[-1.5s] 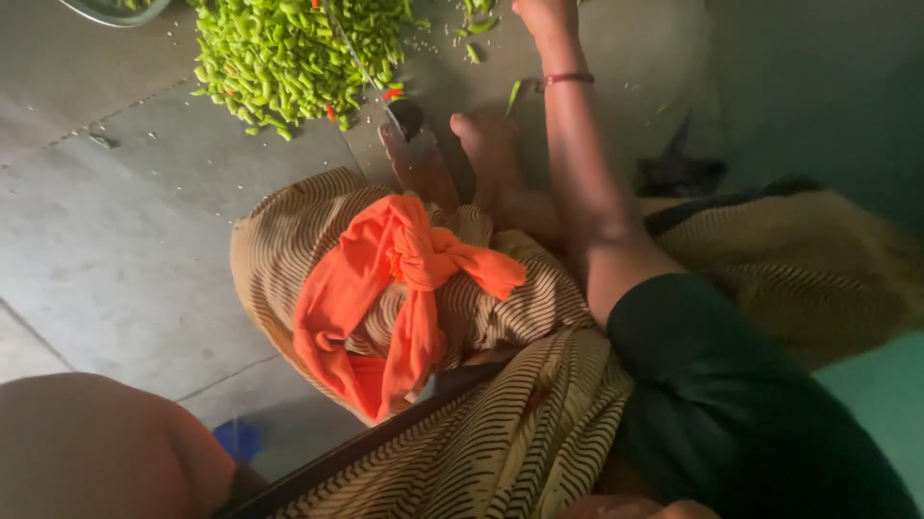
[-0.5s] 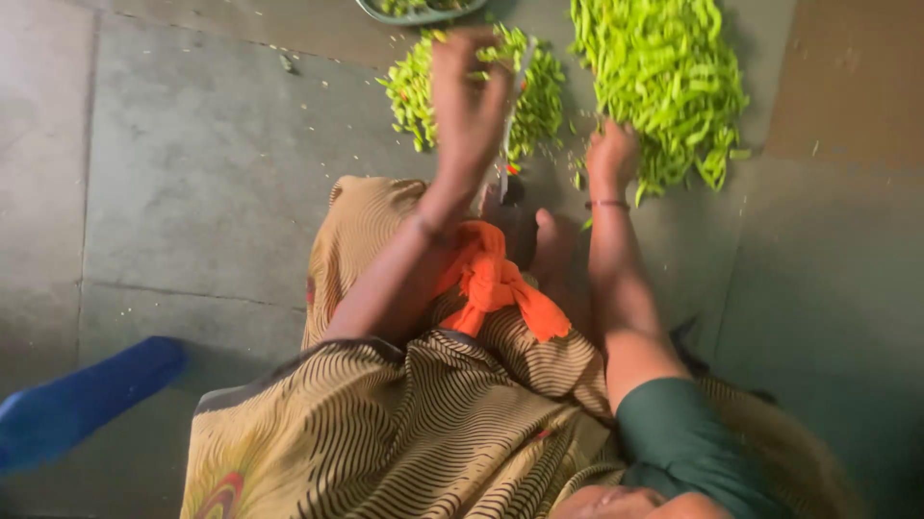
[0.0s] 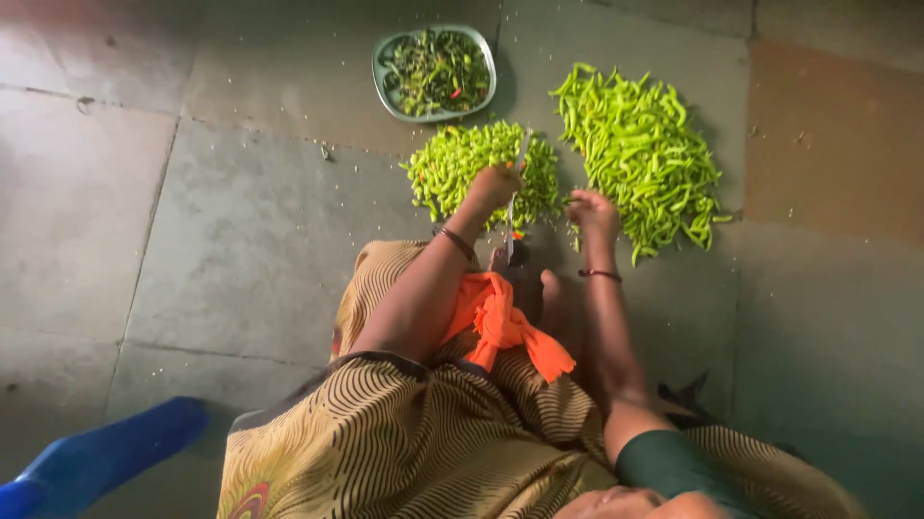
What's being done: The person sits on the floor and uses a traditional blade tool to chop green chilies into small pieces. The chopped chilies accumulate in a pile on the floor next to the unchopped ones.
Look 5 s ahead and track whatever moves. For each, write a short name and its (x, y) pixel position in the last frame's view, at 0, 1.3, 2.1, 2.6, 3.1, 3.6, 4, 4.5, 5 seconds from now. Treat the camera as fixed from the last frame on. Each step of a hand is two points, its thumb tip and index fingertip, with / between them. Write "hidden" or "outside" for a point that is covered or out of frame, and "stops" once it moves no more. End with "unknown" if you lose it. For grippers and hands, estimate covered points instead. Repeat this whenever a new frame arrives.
bunch of green chilies: (575, 206) (534, 152) (513, 158) (505, 160) (502, 140) (500, 163) (501, 135) (500, 161) hidden
left hand: (524, 178)/(518, 180) (504, 144)/(508, 138) (506, 158)/(507, 155) (500, 156)/(499, 153) (487, 149)/(488, 142) (500, 171)/(489, 167) (488, 136)/(492, 128) (492, 168)/(480, 168) (476, 126)/(483, 112)
right hand: (576, 199)/(574, 190) (542, 144)/(538, 132) (518, 154)/(520, 149) (518, 152)/(523, 150) (517, 141)/(522, 138) (513, 157)/(510, 154) (519, 133)/(518, 131) (510, 153)/(511, 150) (564, 126)/(566, 117)

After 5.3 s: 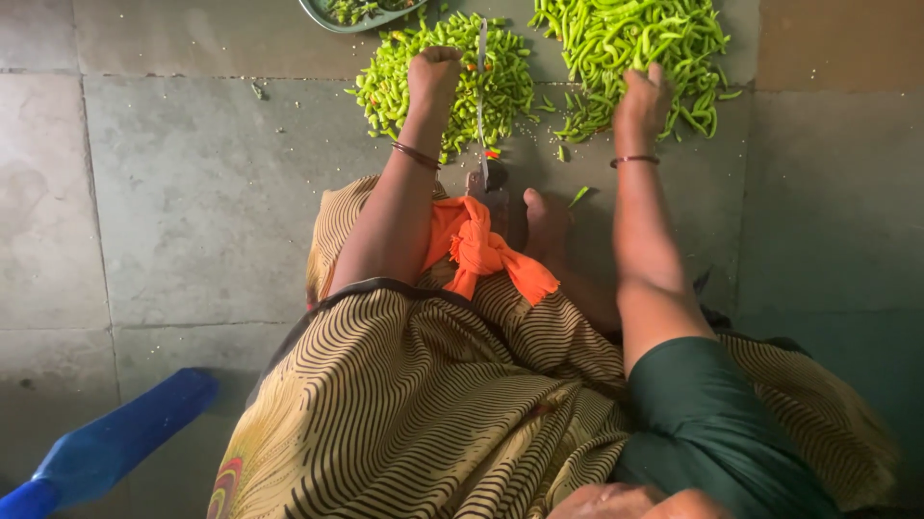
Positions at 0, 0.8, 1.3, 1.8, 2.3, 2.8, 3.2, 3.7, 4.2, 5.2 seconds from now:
bunch of green chilies: (641, 72) (493, 107) (484, 115) (481, 101) (479, 82) hidden hidden hidden hidden hidden
bunch of green chilies: hidden hidden hidden hidden hidden hidden (590, 113) (550, 111) (489, 118) (483, 117)
left hand: (455, 68)/(458, 56) (486, 109)/(482, 113) (469, 119)/(464, 120) (467, 108)/(468, 107) (466, 79)/(465, 67) (461, 70)/(460, 64) (453, 62)/(453, 58) (468, 75)/(470, 75) (479, 130)/(467, 129) (476, 125)/(467, 129)
right hand: (636, 92)/(630, 75) (499, 111)/(497, 98) (494, 110)/(493, 105) (489, 97)/(488, 93) (502, 78)/(502, 73) (584, 116)/(587, 106) (580, 117)/(588, 111) (546, 117)/(555, 111) (499, 114)/(497, 110) (492, 109)/(492, 106)

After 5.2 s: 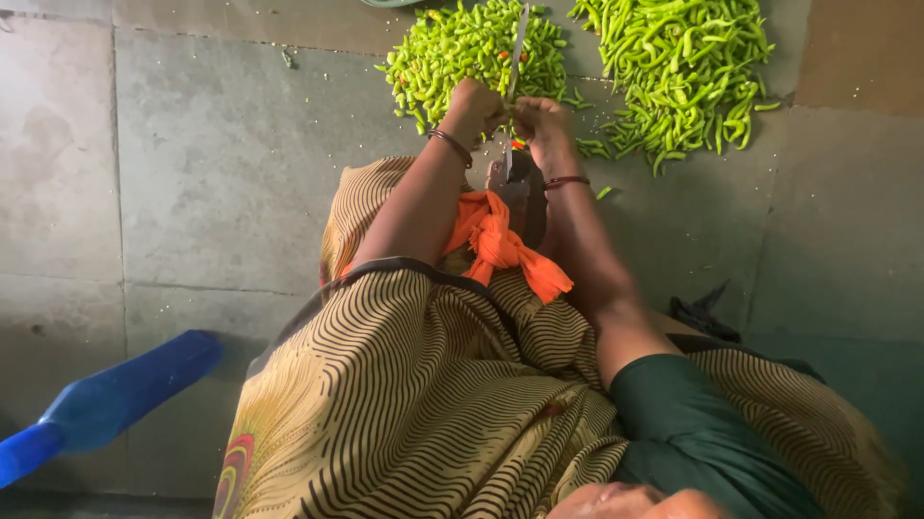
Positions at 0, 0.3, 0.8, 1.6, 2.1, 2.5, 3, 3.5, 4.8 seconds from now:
bunch of green chilies: (510, 112) (517, 90) (506, 109) hidden hidden hidden hidden hidden hidden
bunch of green chilies: hidden hidden hidden (671, 114) (537, 108) (535, 105) (524, 104) (509, 115) (506, 90)
left hand: (501, 119)/(491, 122) (504, 88)/(507, 85) (493, 124)/(488, 122) (495, 68)/(495, 62) (530, 90)/(526, 88) (517, 97)/(515, 95) (521, 101)/(515, 97) (495, 127)/(485, 121) (490, 97)/(499, 86)
right hand: (521, 105)/(521, 101) (531, 86)/(531, 81) (514, 107)/(515, 103) (664, 116)/(678, 105) (544, 114)/(544, 108) (553, 102)/(549, 97) (533, 100)/(528, 98) (524, 117)/(523, 110) (526, 98)/(524, 89)

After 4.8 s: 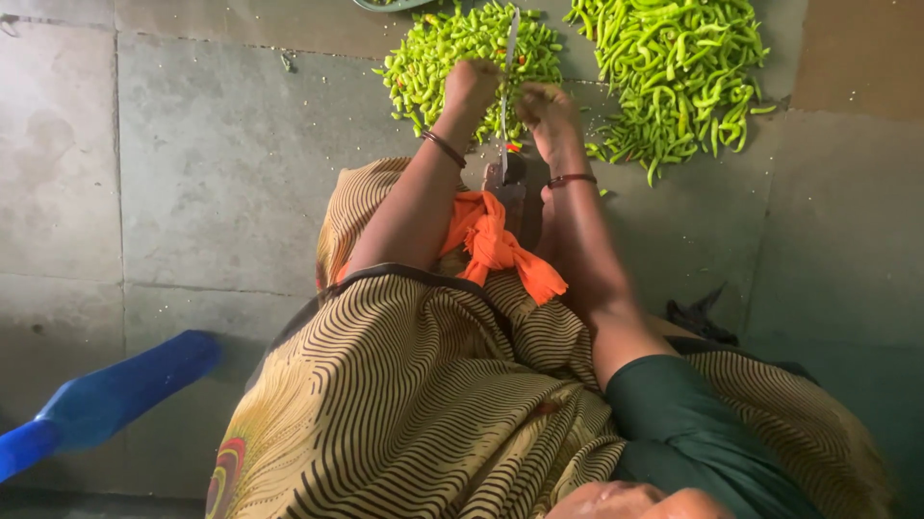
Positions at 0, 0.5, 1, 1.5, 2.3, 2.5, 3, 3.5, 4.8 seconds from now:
bunch of green chilies: (508, 89) (516, 90) (511, 117) (509, 75) (510, 86) (512, 112) hidden hidden hidden
bunch of green chilies: hidden hidden hidden hidden hidden hidden hidden (677, 109) (628, 167)
left hand: (492, 96)/(501, 85) (506, 95)/(508, 89) (504, 128)/(493, 123) (494, 77)/(500, 67) (490, 86)/(499, 75) (496, 121)/(498, 117) (490, 70)/(496, 58) (492, 63)/(493, 58) (499, 58)/(498, 57)
right hand: (528, 97)/(526, 88) (529, 91)/(530, 83) (515, 115)/(516, 108) (526, 89)/(525, 76) (529, 92)/(526, 83) (521, 105)/(523, 101) (600, 86)/(599, 79) (667, 118)/(678, 116) (616, 157)/(624, 153)

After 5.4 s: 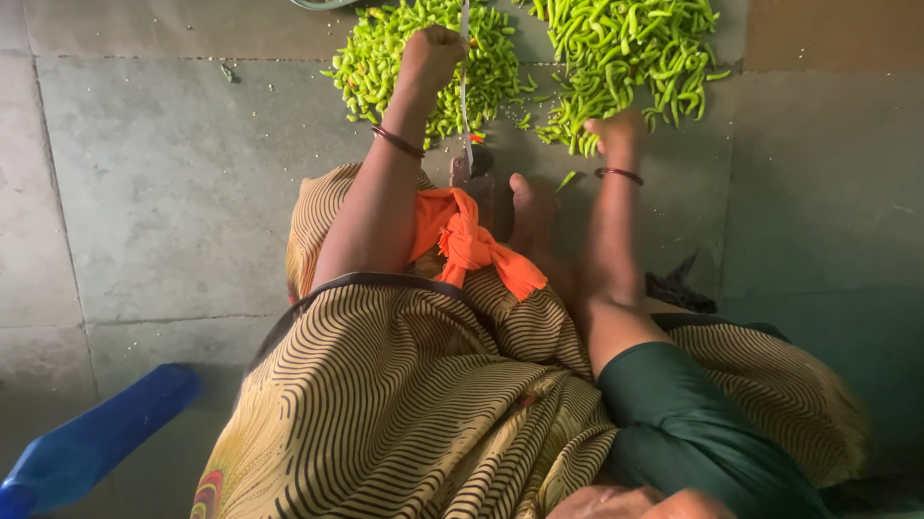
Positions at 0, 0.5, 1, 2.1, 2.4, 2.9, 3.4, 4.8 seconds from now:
bunch of green chilies: (599, 130) (571, 85) (485, 98) (497, 90) (479, 88) (476, 95) (470, 103) (471, 68)
left hand: (463, 45)/(462, 44) (471, 81)/(471, 76) (487, 109)/(489, 102) (484, 93)/(480, 86) (472, 83)/(473, 78) (466, 90)/(468, 88) (464, 107)/(464, 102) (453, 68)/(457, 57)
right hand: (588, 125)/(605, 132) (556, 100)/(566, 91) (476, 137)/(489, 84) (493, 90)/(500, 76) (483, 90)/(482, 76) (489, 91)/(489, 82) (483, 98)/(482, 94) (486, 66)/(483, 56)

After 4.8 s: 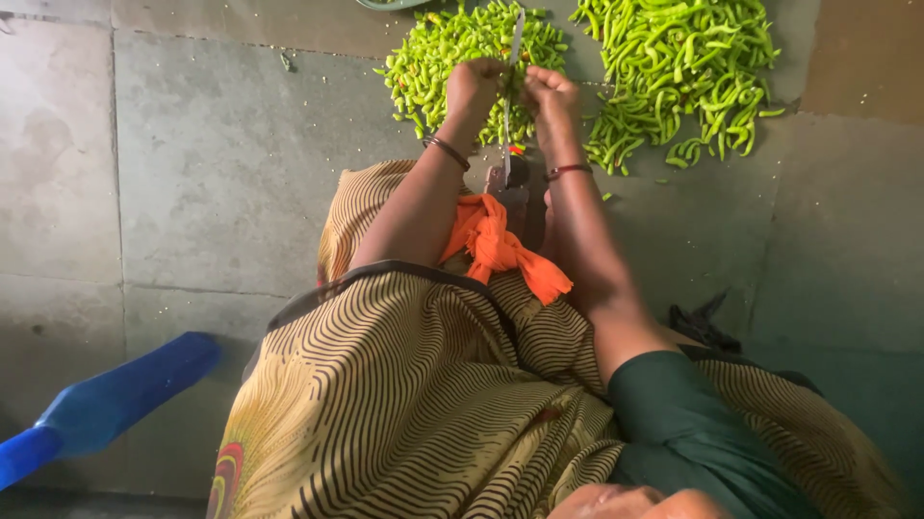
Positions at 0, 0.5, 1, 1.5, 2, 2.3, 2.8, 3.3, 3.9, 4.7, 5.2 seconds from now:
bunch of green chilies: (514, 81) (508, 118) (507, 89) (514, 86) (509, 108) (515, 73) (508, 103) hidden hidden hidden hidden
bunch of green chilies: hidden hidden hidden hidden hidden hidden hidden hidden (672, 100) (523, 102) (515, 110)
left hand: (495, 79)/(501, 69) (497, 116)/(499, 116) (493, 86)/(497, 75) (503, 81)/(501, 76) (495, 118)/(491, 117) (502, 72)/(503, 62) (497, 98)/(494, 102) (495, 58)/(496, 48) (496, 51)/(498, 44) (516, 117)/(508, 112) (507, 122)/(499, 112)
right hand: (529, 80)/(527, 70) (516, 113)/(516, 108) (527, 96)/(523, 85) (528, 81)/(528, 71) (517, 105)/(517, 100) (532, 78)/(532, 69) (516, 101)/(518, 95) (629, 116)/(629, 106) (657, 108)/(663, 110) (531, 89)/(530, 85) (521, 109)/(521, 100)

